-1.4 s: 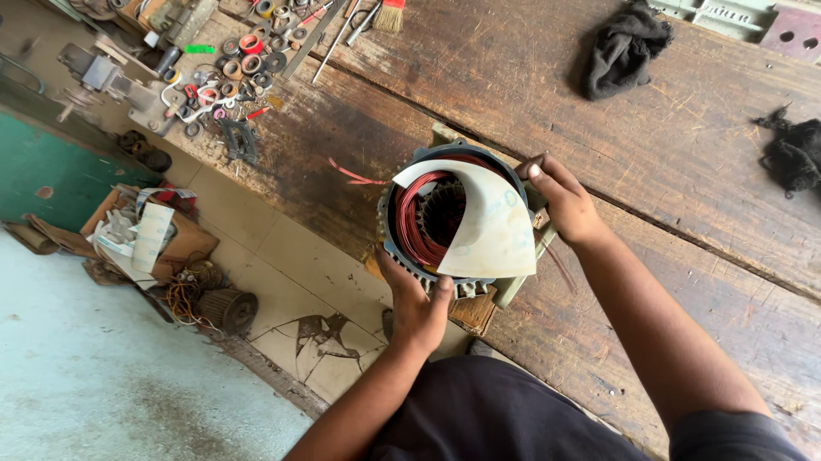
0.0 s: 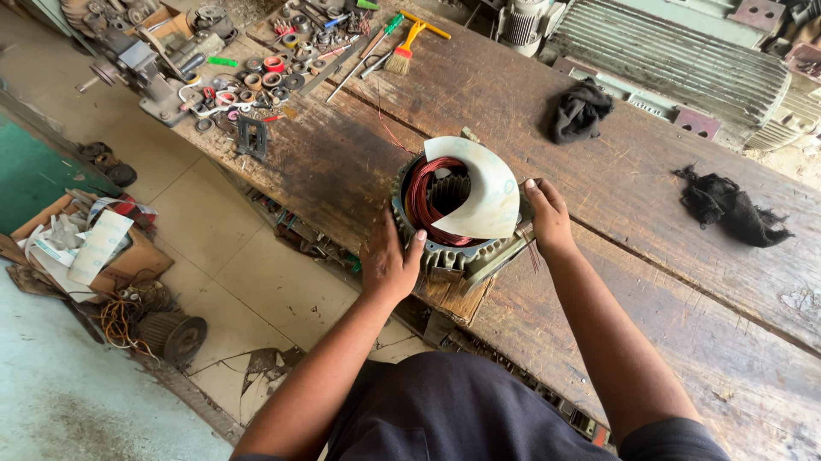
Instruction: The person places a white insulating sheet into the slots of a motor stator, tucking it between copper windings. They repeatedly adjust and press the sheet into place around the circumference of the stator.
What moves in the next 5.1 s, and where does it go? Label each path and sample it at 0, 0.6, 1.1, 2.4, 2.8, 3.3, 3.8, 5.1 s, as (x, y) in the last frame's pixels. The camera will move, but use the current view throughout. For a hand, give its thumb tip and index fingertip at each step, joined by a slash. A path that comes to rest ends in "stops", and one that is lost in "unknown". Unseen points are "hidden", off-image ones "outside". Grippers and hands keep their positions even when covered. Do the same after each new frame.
left hand: (423, 230)/(384, 200) (420, 231)/(383, 199) (419, 231)/(381, 201) (417, 232)/(378, 202) (415, 239)/(382, 217) (442, 167)/(434, 155) (432, 179)/(435, 162) (440, 181)/(444, 163)
right hand: (525, 166)/(511, 176) (525, 169)/(512, 177) (525, 170)/(511, 180) (524, 169)/(511, 178) (527, 180)/(514, 185) (527, 178)/(537, 155) (492, 197)/(502, 173) (514, 203)/(528, 177)

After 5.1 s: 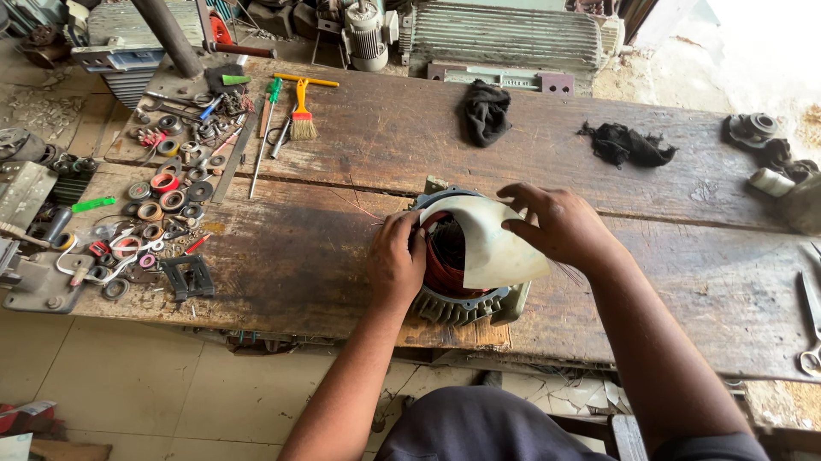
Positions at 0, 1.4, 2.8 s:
left hand: (419, 230)/(415, 213) (405, 228)/(398, 227) (355, 259)/(364, 255)
right hand: (504, 224)/(501, 195) (454, 215)/(439, 206) (439, 223)/(425, 212)

